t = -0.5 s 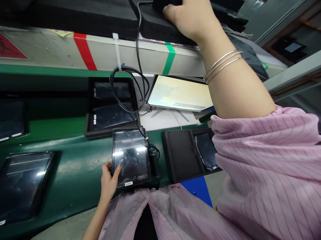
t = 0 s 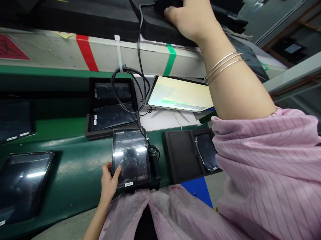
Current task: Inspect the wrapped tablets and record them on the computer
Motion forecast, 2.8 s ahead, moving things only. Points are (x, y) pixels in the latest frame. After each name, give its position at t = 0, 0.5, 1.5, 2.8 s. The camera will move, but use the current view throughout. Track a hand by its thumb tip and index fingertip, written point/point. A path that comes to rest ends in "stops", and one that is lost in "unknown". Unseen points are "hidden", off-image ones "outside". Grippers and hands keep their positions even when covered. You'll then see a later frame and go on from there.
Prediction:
black wired computer mouse: (165, 6) (164, 7) (174, 9) (174, 9)
black handheld barcode scanner: (155, 167) (155, 167) (155, 167) (153, 213)
right hand: (169, 7)/outside (170, 7)/outside (176, 120)/(172, 109) (148, 208)/(154, 183)

